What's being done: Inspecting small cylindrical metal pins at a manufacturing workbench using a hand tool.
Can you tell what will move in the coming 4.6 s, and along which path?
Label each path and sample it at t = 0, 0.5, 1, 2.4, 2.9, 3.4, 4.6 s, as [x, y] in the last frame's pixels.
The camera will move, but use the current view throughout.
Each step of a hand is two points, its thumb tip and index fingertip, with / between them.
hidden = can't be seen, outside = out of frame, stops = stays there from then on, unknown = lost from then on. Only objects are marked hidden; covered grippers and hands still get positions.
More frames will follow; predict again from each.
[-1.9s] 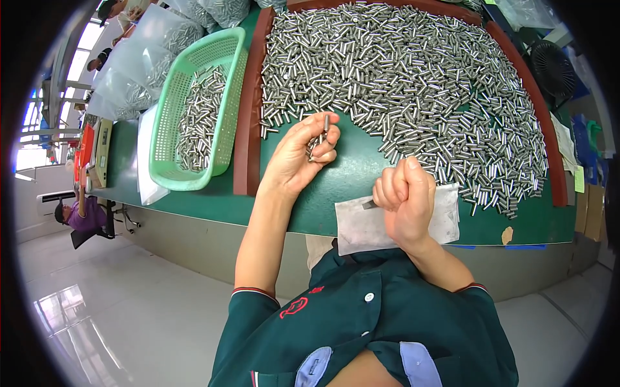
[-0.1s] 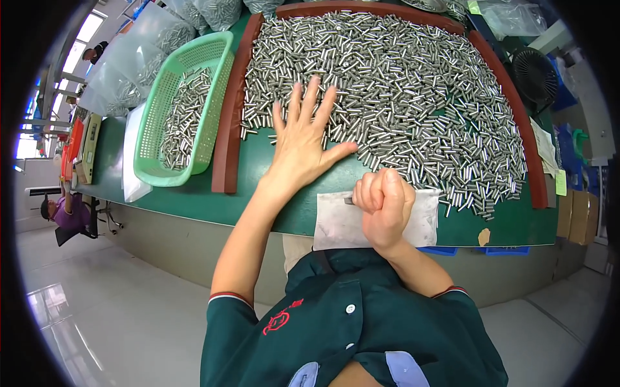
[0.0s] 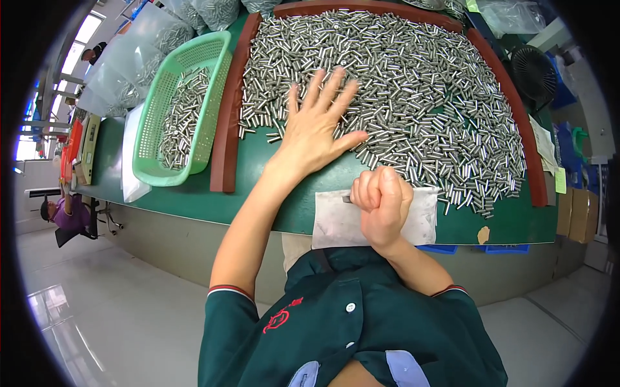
small metal pin: hidden hidden [300, 170] [289, 163] [278, 155] [268, 163] hidden
left hand: [363, 138]/[351, 85] [342, 177]/[332, 128] [269, 167]/[267, 163] [284, 165]/[293, 158] [275, 160]/[284, 152] [266, 159]/[272, 154] [274, 167]/[286, 159]

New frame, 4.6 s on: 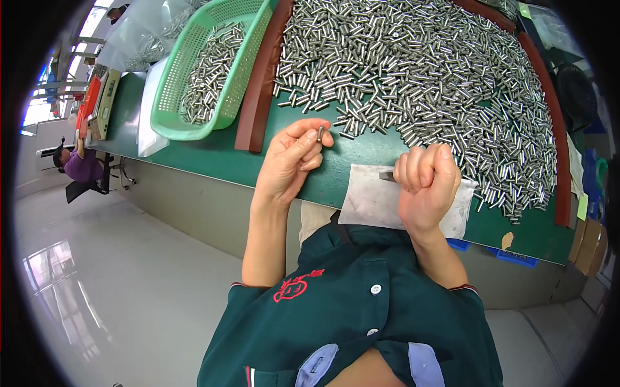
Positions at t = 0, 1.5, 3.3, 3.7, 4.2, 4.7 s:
small metal pin: [321, 134] [365, 177] hidden hidden hidden hidden
small metal pin: hidden hidden [356, 159] [366, 178] [365, 179] [353, 170]
left hand: [311, 131]/[325, 125] [358, 181]/[351, 181] [344, 162]/[342, 160] [353, 183]/[349, 182] [353, 184]/[349, 183] [347, 173]/[344, 171]

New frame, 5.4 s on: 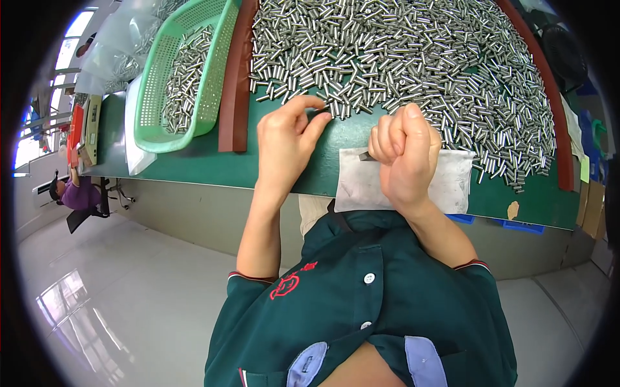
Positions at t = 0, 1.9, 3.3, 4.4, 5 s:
small metal pin: hidden [329, 117] [339, 119] [346, 157] [318, 141]

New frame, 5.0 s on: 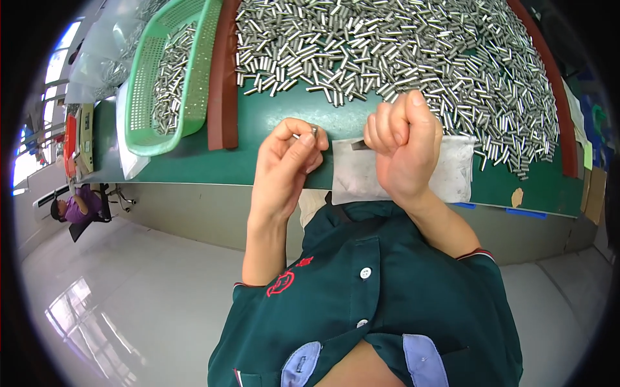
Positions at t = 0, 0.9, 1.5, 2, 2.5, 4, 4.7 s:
small metal pin: [315, 89] [314, 92] [347, 148] [323, 137] [309, 123] hidden hidden
handful of metal pins: hidden hidden hidden [297, 148] [298, 152] hidden [292, 124]
left hand: [310, 137]/[312, 135] [309, 98]/[304, 97] [337, 154]/[332, 151] [320, 138]/[322, 135] [298, 124]/[315, 121] [304, 118]/[319, 116] [319, 112]/[316, 122]

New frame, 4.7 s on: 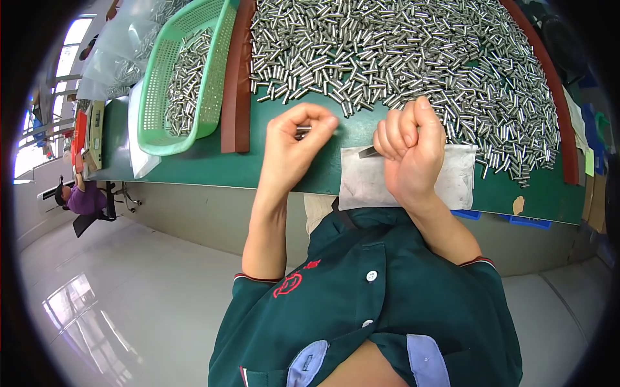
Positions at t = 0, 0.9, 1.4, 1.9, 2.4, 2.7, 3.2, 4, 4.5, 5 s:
small metal pin: hidden [336, 112] [321, 120] [327, 125] [359, 161] [359, 161] [358, 161] [341, 146] hidden hidden
left hand: [328, 121]/[325, 131] [337, 123]/[325, 116] [309, 119]/[320, 113] [318, 123]/[329, 121] [354, 167]/[341, 167] [353, 167]/[342, 168] [353, 166]/[342, 167] [335, 147]/[334, 153] [324, 104]/[327, 96] [327, 116]/[324, 111]

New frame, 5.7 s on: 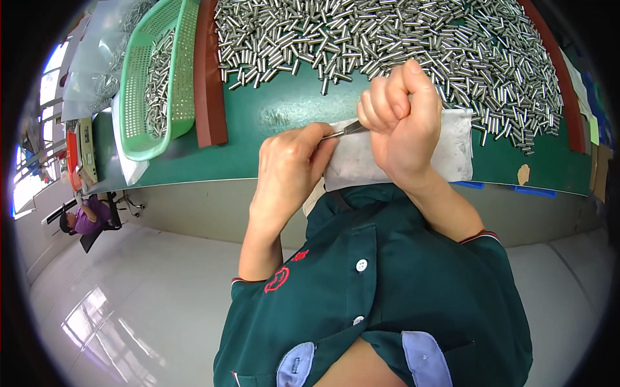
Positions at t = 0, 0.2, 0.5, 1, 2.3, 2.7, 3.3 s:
small metal pin: [334, 134] [335, 134] [335, 134] [335, 134] [309, 106] [309, 108] [300, 114]
handful of metal pins: hidden hidden hidden hidden [305, 135] [317, 139] [302, 135]
left hand: [328, 141]/[324, 136] [328, 141]/[324, 136] [328, 140]/[324, 134] [329, 141]/[324, 139] [298, 105]/[326, 102] [308, 112]/[336, 107] [281, 107]/[320, 104]
right hand: [409, 63]/[403, 115] [412, 62]/[406, 115] [407, 63]/[401, 115] [362, 86]/[364, 134] [387, 70]/[381, 120] stops

